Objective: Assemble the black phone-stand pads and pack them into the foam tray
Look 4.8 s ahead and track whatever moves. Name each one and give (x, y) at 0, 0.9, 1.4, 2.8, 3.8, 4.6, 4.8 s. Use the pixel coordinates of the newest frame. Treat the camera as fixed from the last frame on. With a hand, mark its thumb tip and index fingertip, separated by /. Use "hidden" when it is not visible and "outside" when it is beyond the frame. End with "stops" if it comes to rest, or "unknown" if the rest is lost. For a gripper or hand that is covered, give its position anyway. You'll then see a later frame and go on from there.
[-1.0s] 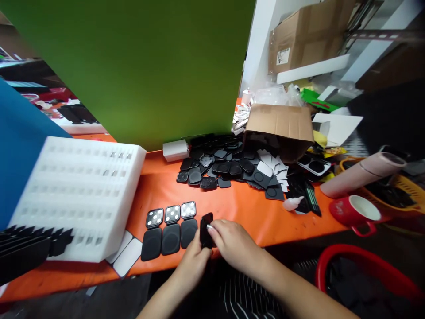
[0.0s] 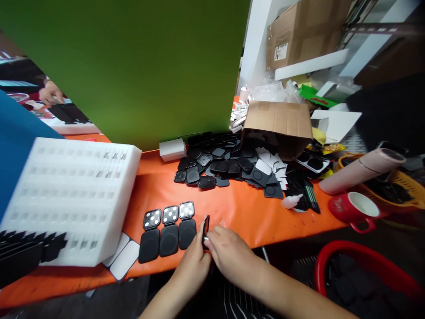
black hinged phone-stand pad: (206, 230) (197, 237) (209, 242) (201, 235) (205, 243) (204, 222) (203, 223)
thin metal hand tool: (207, 238) (211, 230) (216, 236) (214, 232) (226, 224) (215, 211) hidden
left hand: (209, 248)/(207, 219) (203, 238)/(204, 228) (205, 253)/(212, 228) (202, 229)/(207, 225) (204, 231)/(207, 222) (205, 242)/(205, 219) (205, 241)/(205, 219)
right hand: (209, 240)/(209, 248) (211, 229)/(215, 243) (213, 227)/(217, 239) (212, 229)/(212, 239) (228, 225)/(226, 232) (209, 210)/(212, 211) (206, 191)/(208, 180)

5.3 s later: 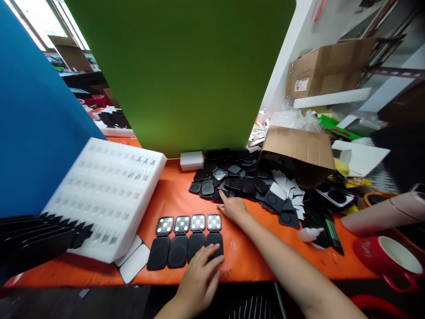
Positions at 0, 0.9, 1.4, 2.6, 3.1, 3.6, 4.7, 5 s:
black hinged phone-stand pad: (220, 197) (219, 263) (224, 253) (224, 244) (223, 244) (222, 254) (225, 265) (228, 263)
thin metal hand tool: hidden (235, 260) (229, 247) (228, 248) (229, 254) hidden hidden hidden
left hand: (215, 272)/(224, 258) (222, 254)/(230, 256) (226, 269)/(225, 239) (228, 264)/(231, 239) (232, 259)/(235, 250) (224, 268)/(225, 244) (221, 279)/(231, 254) (226, 274)/(233, 252)
right hand: (220, 206)/(221, 192) (232, 266)/(228, 263) (234, 249)/(233, 256) (231, 250)/(229, 255) (225, 250)/(224, 259) (229, 245)/(227, 253) (233, 250)/(232, 266) (237, 248)/(235, 263)

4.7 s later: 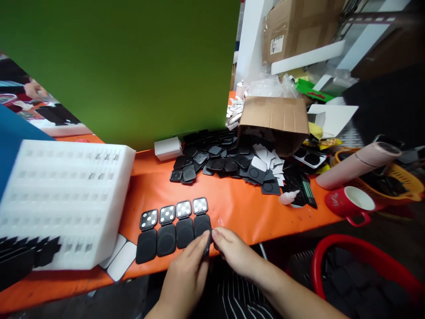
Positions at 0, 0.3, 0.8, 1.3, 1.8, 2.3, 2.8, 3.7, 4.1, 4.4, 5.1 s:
black hinged phone-stand pad: (207, 244) (207, 245) (199, 240) (196, 243) (204, 256) (200, 255) (215, 221) (213, 216) stops
black hinged phone-stand pad: hidden hidden hidden hidden hidden hidden hidden hidden (245, 170) (218, 197) (209, 229)
thin metal hand tool: hidden hidden (208, 240) (211, 238) (232, 257) (232, 245) (227, 213) hidden hidden hidden (217, 222)
left hand: (204, 257)/(212, 233) (208, 252)/(214, 231) (204, 244)/(205, 228) (201, 247)/(202, 234) (211, 268)/(220, 253) (213, 255)/(219, 240) (207, 222)/(205, 207) (218, 237)/(219, 216) (214, 238)/(217, 217) (212, 219)/(209, 204) (213, 238)/(213, 218)
right hand: (211, 230)/(213, 244) (216, 227)/(216, 240) (210, 236)/(212, 251) (213, 235)/(209, 248) (223, 236)/(222, 247) (230, 231)/(229, 244) (223, 215)/(225, 223) (242, 171)/(245, 163) (249, 162)/(248, 163) (236, 199)/(236, 205) (219, 224)/(214, 222)

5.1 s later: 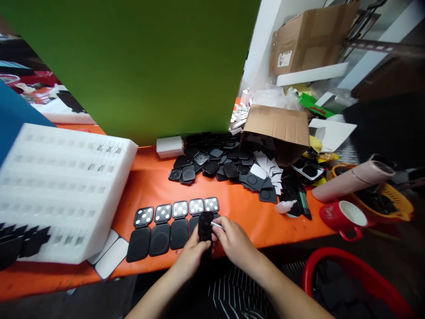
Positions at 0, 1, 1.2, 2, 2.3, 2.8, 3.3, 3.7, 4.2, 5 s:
black hinged phone-stand pad: (206, 232) (205, 229) (206, 229) (206, 228) (199, 245) (201, 250) (196, 246) (200, 241) (192, 244) (200, 258)
thin metal hand tool: (216, 225) (210, 233) (208, 234) (206, 241) (213, 233) (210, 235) (206, 237) (202, 239) (205, 231) (242, 252)
left hand: (210, 242)/(211, 221) (211, 242)/(215, 223) (210, 244)/(209, 219) (214, 243)/(215, 224) (200, 236)/(206, 226) (200, 259)/(209, 234) (200, 242)/(203, 230) (198, 254)/(204, 233) (195, 237)/(198, 227) (192, 272)/(207, 253)
right hand: (217, 227)/(212, 226) (210, 235)/(208, 240) (210, 237)/(209, 243) (202, 241)/(206, 248) (216, 223)/(211, 233) (211, 234)/(212, 249) (209, 232)/(204, 246) (200, 241)/(201, 246) (208, 224)/(201, 235) (210, 240)/(211, 256)

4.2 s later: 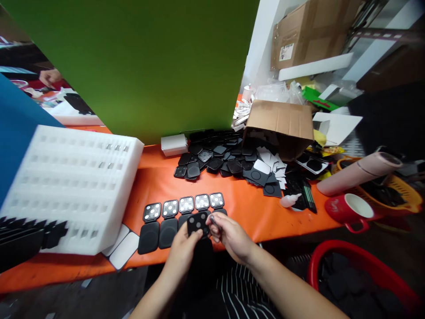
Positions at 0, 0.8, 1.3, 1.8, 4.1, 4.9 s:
black hinged phone-stand pad: (200, 236) (210, 247) (215, 236) (219, 243) (237, 209) (237, 209)
black hinged phone-stand pad: (193, 169) (193, 169) (193, 169) (193, 169) (185, 168) (211, 226)
thin metal hand tool: (212, 222) (248, 243) (268, 254) (266, 259) (252, 250) (224, 214)
left hand: (203, 229)/(204, 220) (201, 260)/(215, 242) (213, 234)/(212, 227) (221, 246)/(219, 238) (182, 176)/(181, 167) (217, 235)/(221, 216)
right hand: (215, 216)/(209, 226) (217, 231)/(218, 246) (272, 262)/(265, 265) (271, 273)/(270, 285) (244, 246)/(239, 242) (225, 214)/(220, 218)

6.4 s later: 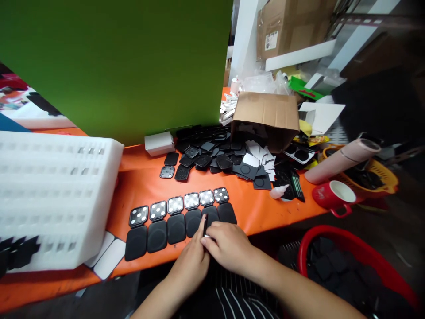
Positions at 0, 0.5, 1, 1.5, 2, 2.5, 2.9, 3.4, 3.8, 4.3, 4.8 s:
black hinged phone-stand pad: (205, 228) (207, 236) (206, 239) (198, 239) (199, 245) (202, 246) (220, 250) (249, 211) (242, 205) stops
thin metal hand tool: (207, 237) (208, 235) (208, 233) (209, 231) (222, 255) (227, 265) (243, 282) (262, 211) (249, 199) (267, 204) (263, 203)
left hand: (210, 242)/(207, 217) (212, 247)/(207, 220) (207, 253)/(209, 228) (200, 244)/(204, 227) (199, 249)/(207, 232) (203, 248)/(207, 236) (218, 259)/(228, 248) (240, 212)/(236, 200) (247, 233)/(245, 209) (177, 179)/(179, 172) (163, 172)/(158, 172)
right hand: (206, 238)/(209, 243) (214, 225)/(213, 234) (208, 231)/(213, 242) (208, 230)/(212, 245) (210, 227)/(208, 240) (209, 241)/(209, 249) (228, 236)/(224, 248) (253, 211)/(253, 218) (243, 199)/(249, 204) (260, 197)/(262, 209) (255, 197)/(260, 208)

